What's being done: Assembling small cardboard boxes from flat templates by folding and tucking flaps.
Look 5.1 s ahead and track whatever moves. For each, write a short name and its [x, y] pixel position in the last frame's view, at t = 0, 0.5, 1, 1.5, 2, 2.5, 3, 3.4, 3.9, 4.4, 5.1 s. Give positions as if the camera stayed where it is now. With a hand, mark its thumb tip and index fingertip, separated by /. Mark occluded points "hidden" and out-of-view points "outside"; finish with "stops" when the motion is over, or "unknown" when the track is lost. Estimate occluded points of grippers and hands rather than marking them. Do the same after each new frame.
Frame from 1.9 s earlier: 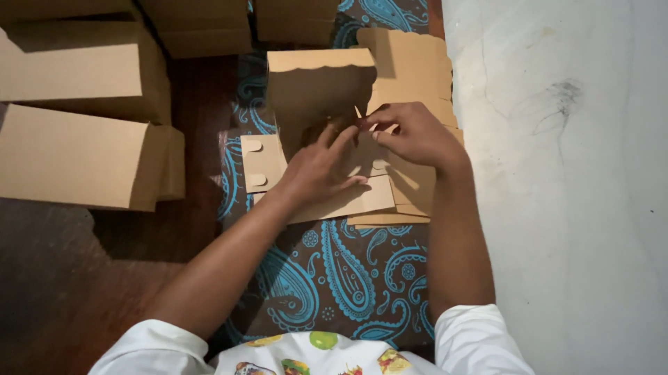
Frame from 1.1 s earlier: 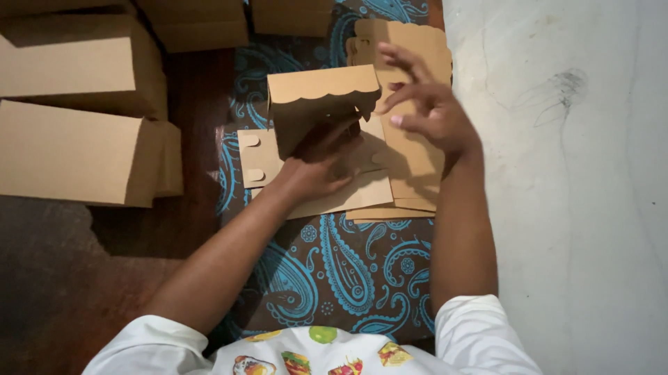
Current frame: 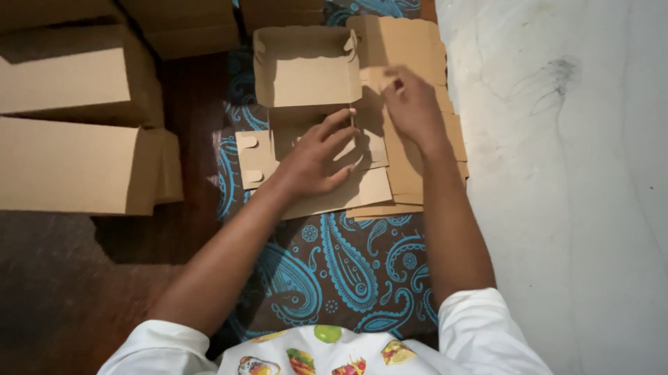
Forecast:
small brown cardboard box with scalloped lid: [311, 117] [316, 117] [318, 118] [317, 119] [318, 119] [319, 120] [321, 120] [321, 120] [325, 118] stops
left hand: [354, 170]/[361, 135] [358, 167]/[367, 125] [355, 167]/[363, 130] [355, 168]/[363, 127] [356, 170]/[364, 129] [357, 173]/[368, 134] [354, 161]/[355, 151] [346, 156]/[338, 160] [278, 133]/[257, 138] [282, 136]/[278, 140] [265, 132]/[247, 117]
right hand: [384, 92]/[379, 73] [362, 120]/[364, 97] [358, 119]/[365, 101] [360, 120]/[367, 97] [368, 122]/[372, 106] [357, 122]/[365, 118] [359, 118]/[361, 120] [360, 128]/[368, 129] [359, 126]/[372, 118] [301, 184]/[295, 165] [298, 172]/[290, 136]

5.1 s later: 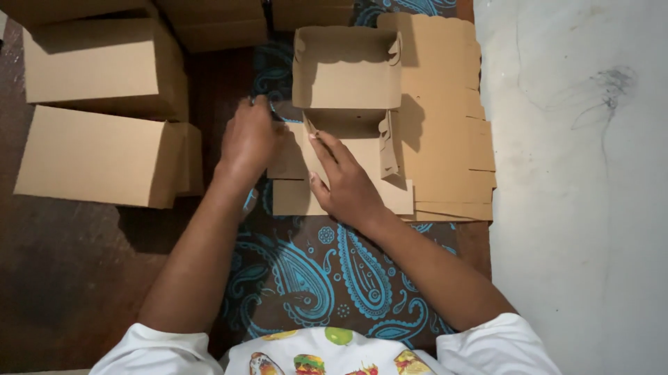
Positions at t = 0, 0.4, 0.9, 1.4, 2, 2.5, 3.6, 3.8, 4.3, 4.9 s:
small brown cardboard box with scalloped lid: [347, 120] [346, 118] [350, 120] [357, 120] [356, 121] [362, 121] [350, 122] [344, 123] [341, 115] [343, 121]
left hand: [283, 128]/[265, 112] [288, 121]/[285, 109] [294, 120]/[287, 109] [300, 121]/[295, 112] [307, 126]/[300, 113] [307, 119]/[303, 114] [313, 121]/[309, 125] [307, 126]/[299, 129] [318, 139]/[303, 135] [392, 211]/[385, 198]
right hand: [314, 171]/[308, 134] [315, 172]/[309, 133] [314, 175]/[305, 140] [317, 177]/[310, 143] [321, 177]/[313, 137] [322, 177]/[309, 136] [305, 186]/[308, 138] [311, 193]/[310, 156] [319, 184]/[326, 179] [395, 150]/[395, 141]

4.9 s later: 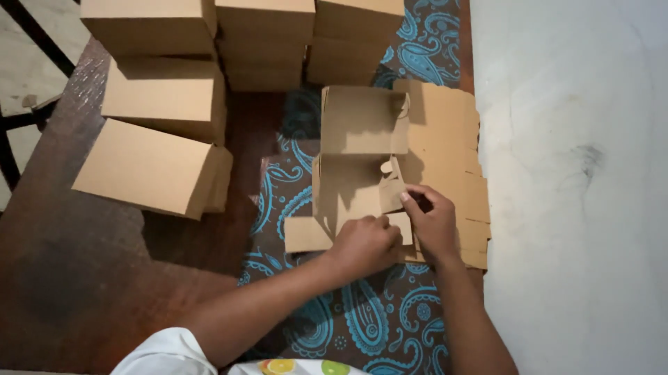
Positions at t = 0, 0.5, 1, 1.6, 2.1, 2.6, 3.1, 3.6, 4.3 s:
left hand: [395, 251]/[390, 238] [388, 220]/[379, 225] [388, 209]/[382, 207] [384, 210]/[381, 203] [384, 220]/[386, 210] [382, 214]/[389, 204] [380, 212]/[384, 207] [379, 211]/[385, 205] [382, 208]/[390, 201]
right hand: [403, 195]/[404, 187] [403, 199]/[405, 191] [389, 207]/[395, 186] [386, 206]/[396, 188] [392, 206]/[403, 190] [391, 203]/[403, 190] [393, 203]/[402, 192] [395, 203]/[401, 193] [399, 200]/[403, 190]

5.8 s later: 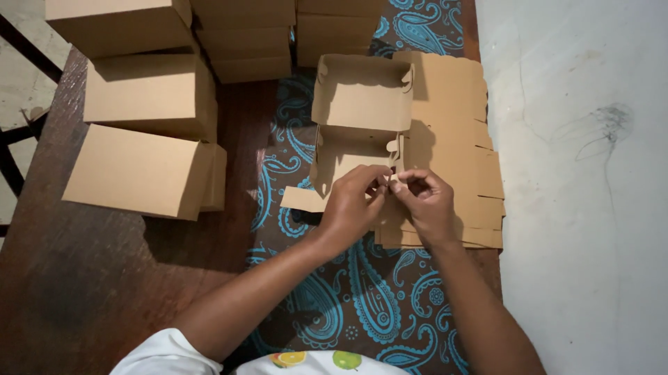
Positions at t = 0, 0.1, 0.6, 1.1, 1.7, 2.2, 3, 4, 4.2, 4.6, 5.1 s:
small brown cardboard box with scalloped lid: [359, 131] [359, 131] [359, 130] [357, 130] [356, 130] [356, 132] [378, 135] [400, 139] [404, 137] [414, 132] [411, 132]
left hand: [381, 189]/[388, 172] [381, 190]/[388, 174] [384, 191]/[391, 180] [385, 192]/[393, 180] [386, 193]/[394, 179] [392, 193]/[395, 171] [332, 181]/[325, 188] [340, 174]/[342, 184] [350, 176]/[349, 181] [364, 177]/[365, 180] [368, 176]/[366, 182]
right hand: [391, 186]/[400, 175] [390, 185]/[401, 175] [404, 177]/[405, 167] [402, 179]/[407, 171] [399, 180]/[404, 171] [394, 184]/[401, 176] [404, 189]/[403, 183] [386, 197]/[378, 188] [378, 196]/[378, 184] [373, 193]/[370, 187] [377, 191]/[371, 186]

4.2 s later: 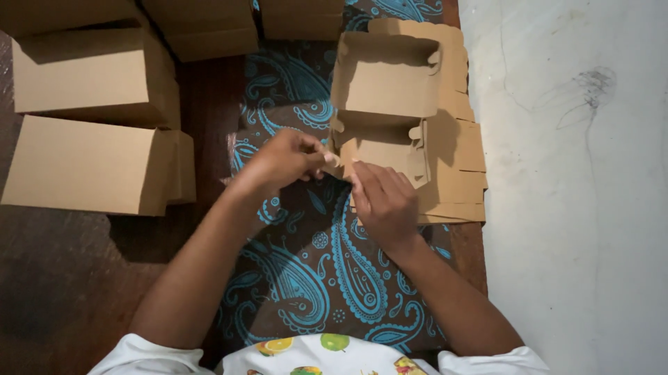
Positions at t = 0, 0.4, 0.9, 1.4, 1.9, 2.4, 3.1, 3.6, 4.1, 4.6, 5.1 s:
small brown cardboard box with scalloped lid: [383, 112] [393, 107] [390, 107] [389, 107] [402, 112] [406, 137] [373, 111] [369, 111] [363, 136] [354, 142] [353, 128]
left hand: [328, 157]/[328, 162] [343, 158]/[345, 160] [347, 156]/[346, 163] [342, 158]/[342, 155] [346, 165]/[346, 167] [350, 171]/[350, 171] [330, 162]/[319, 167] [317, 125]/[294, 85] [314, 125]/[314, 94] [299, 129]/[312, 100] [298, 127]/[312, 91]
right hand: [359, 177]/[357, 164] [353, 174]/[350, 168] [357, 171]/[350, 167] [358, 173]/[361, 155] [363, 180]/[368, 160] [356, 178]/[363, 166] [381, 172]/[385, 166] [417, 144]/[438, 118] [410, 148]/[425, 126] [402, 145]/[407, 133] [396, 159]/[410, 121]

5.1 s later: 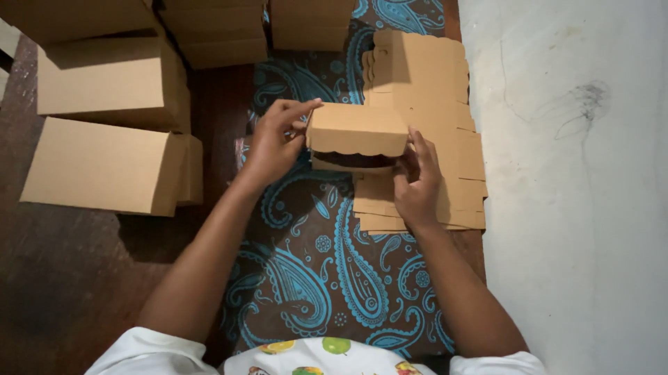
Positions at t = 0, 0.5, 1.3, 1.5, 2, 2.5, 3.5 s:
left hand: [304, 133]/[319, 99] [315, 167]/[327, 108] [326, 164]/[330, 104] [325, 165]/[328, 106] [318, 163]/[323, 109] [321, 157]/[317, 99] [322, 145]/[310, 100]
right hand: [399, 166]/[412, 129] [398, 167]/[401, 137] [386, 171]/[392, 140] [388, 169]/[390, 142] [387, 170]/[389, 146] [373, 179]/[381, 146] [430, 159]/[454, 128]

